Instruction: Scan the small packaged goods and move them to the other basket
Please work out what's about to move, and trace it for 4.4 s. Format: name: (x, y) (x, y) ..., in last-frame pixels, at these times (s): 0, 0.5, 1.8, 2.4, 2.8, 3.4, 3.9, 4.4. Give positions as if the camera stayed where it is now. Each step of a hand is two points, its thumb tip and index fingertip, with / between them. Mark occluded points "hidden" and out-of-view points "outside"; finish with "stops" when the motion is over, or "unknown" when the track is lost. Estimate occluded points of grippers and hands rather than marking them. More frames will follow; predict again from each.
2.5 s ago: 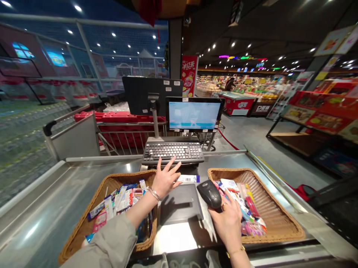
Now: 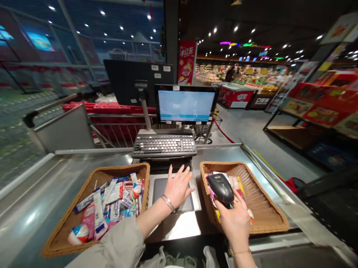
black handheld barcode scanner: (220, 188) (178, 185) (158, 187) (160, 185) (162, 183) (163, 184) (164, 185) (168, 183)
left hand: (194, 189)/(194, 175) (145, 193)/(144, 179) (113, 201)/(106, 192) (123, 187)/(119, 186) (132, 185)/(130, 183) (105, 201)/(112, 201) (114, 193)/(111, 186) (112, 190)/(110, 188)
right hand: (217, 198)/(221, 194) (177, 196)/(179, 193) (157, 195)/(161, 192) (159, 193)/(162, 191) (161, 193)/(165, 191) (162, 194)/(165, 191) (163, 194)/(167, 192) (167, 192)/(171, 190)

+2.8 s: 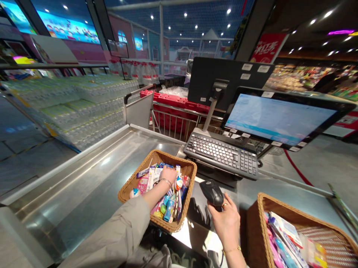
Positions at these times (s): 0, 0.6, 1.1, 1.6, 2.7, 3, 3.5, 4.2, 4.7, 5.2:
black handheld barcode scanner: (212, 193) (213, 194) (215, 196) (220, 197) (228, 208) (235, 212) (240, 216) (246, 218) (264, 228) (295, 246)
slim white and purple packet: hidden hidden hidden (145, 172) (210, 183) (218, 184) (225, 185) (229, 186) (241, 190) (258, 199)
left hand: (176, 175)/(175, 172) (157, 178)/(161, 182) (162, 174)/(161, 167) (162, 171)/(161, 168) (201, 182)/(203, 174) (208, 183)/(210, 176) (213, 184)/(216, 176) (217, 184)/(220, 177) (227, 187)/(231, 180) (243, 192)/(249, 186)
right hand: (210, 203)/(212, 201) (211, 205)/(213, 203) (214, 206)/(216, 206) (218, 206)/(220, 205) (230, 224)/(231, 211) (238, 229)/(238, 217) (244, 232)/(244, 220) (248, 233)/(249, 223) (262, 241)/(266, 230) (289, 256)/(296, 248)

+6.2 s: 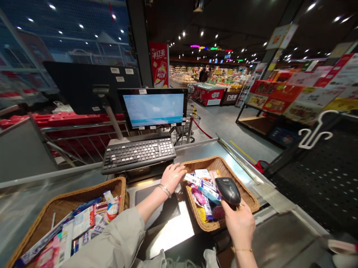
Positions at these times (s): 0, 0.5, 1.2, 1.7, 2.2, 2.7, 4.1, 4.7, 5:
black handheld barcode scanner: (228, 191) (235, 195) (191, 192) (152, 207) (138, 212) (139, 208) (143, 205) (139, 208) (142, 208)
slim white and purple packet: (192, 179) (205, 180) hidden hidden hidden hidden hidden hidden hidden
white and orange chocolate egg: (112, 211) (112, 211) (112, 211) hidden hidden hidden (108, 214) (96, 210) (100, 210)
left hand: (185, 178)/(187, 172) (194, 175)/(200, 168) (168, 209)/(167, 193) (110, 231)/(113, 217) (105, 225)/(113, 211) (116, 216)/(114, 211) (109, 218)/(110, 210) (88, 218)/(93, 203) (91, 216)/(96, 204)
right hand: (224, 199)/(228, 198) (231, 202)/(235, 202) (188, 203)/(193, 195) (151, 219)/(156, 209) (137, 223)/(143, 213) (137, 219)/(145, 209) (142, 217)/(148, 207) (138, 220)/(144, 207) (141, 221)/(147, 207)

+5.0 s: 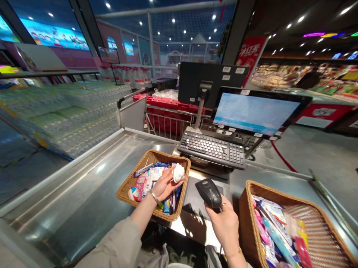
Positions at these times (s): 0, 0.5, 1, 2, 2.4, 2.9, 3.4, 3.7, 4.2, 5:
black handheld barcode scanner: (209, 194) (219, 198) (223, 201) (222, 204) (226, 207) (228, 209) (234, 210) (243, 213) (264, 221) (337, 265)
white and orange chocolate egg: (178, 173) (187, 173) (185, 180) (200, 179) (209, 179) (211, 179) (215, 179) (223, 180) (240, 185) (272, 208)
left hand: (175, 173)/(176, 166) (186, 172)/(185, 165) (187, 185)/(186, 173) (198, 186)/(201, 173) (204, 186)/(208, 172) (205, 185)/(210, 172) (208, 183)/(213, 171) (214, 184)/(220, 171) (229, 188)/(236, 175) (260, 214)/(266, 198)
right hand: (208, 203)/(211, 196) (218, 209)/(222, 200) (222, 213)/(227, 202) (229, 218)/(226, 202) (232, 220)/(231, 205) (234, 221)/(233, 206) (240, 223)/(239, 207) (247, 226)/(250, 211) (262, 232)/(271, 220) outside

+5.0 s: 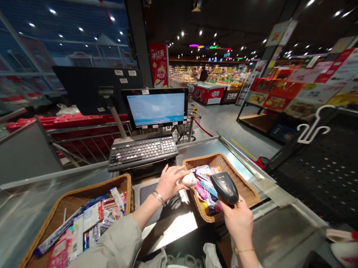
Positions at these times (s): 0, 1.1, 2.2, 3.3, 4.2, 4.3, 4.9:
black handheld barcode scanner: (225, 188) (201, 185) (136, 202) (138, 198) (148, 195) (150, 195) (161, 195)
white and orange chocolate egg: (189, 179) (235, 200) stops
flat white and red chocolate box: (92, 216) (92, 216) (92, 216) (103, 202) (127, 191) (131, 190) (147, 184)
left hand: (189, 188)/(189, 172) (181, 199)/(178, 178) (92, 235)/(90, 211) (103, 215)/(97, 194) (122, 203)/(118, 181) (126, 201)/(123, 180) (138, 192)/(140, 175)
right hand: (220, 197)/(225, 193) (198, 195)/(203, 187) (139, 210)/(139, 203) (143, 206)/(142, 199) (155, 203)/(151, 192) (157, 203)/(153, 193) (167, 204)/(164, 193)

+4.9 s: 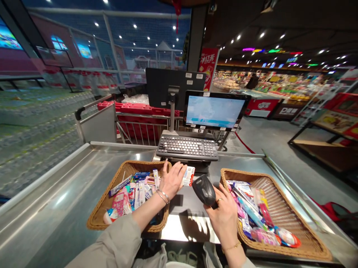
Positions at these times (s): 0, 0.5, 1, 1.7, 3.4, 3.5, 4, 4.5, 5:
black handheld barcode scanner: (204, 191) (206, 191) (207, 192) (237, 193) hidden (238, 194) (192, 190) (180, 194) (177, 193)
flat white and red chocolate box: (187, 176) (188, 175) (189, 175) (208, 175) hidden (246, 193) stops
left hand: (182, 179)/(188, 165) (184, 178)/(190, 165) (186, 178)/(191, 165) (206, 179)/(213, 165) (208, 189)/(211, 171) (197, 191)/(199, 173) (145, 196)/(148, 181) (138, 196)/(145, 189) (142, 190)/(144, 192)
right hand: (209, 202)/(208, 190) (210, 201)/(209, 191) (212, 202)/(211, 191) (237, 201)/(243, 193) unknown

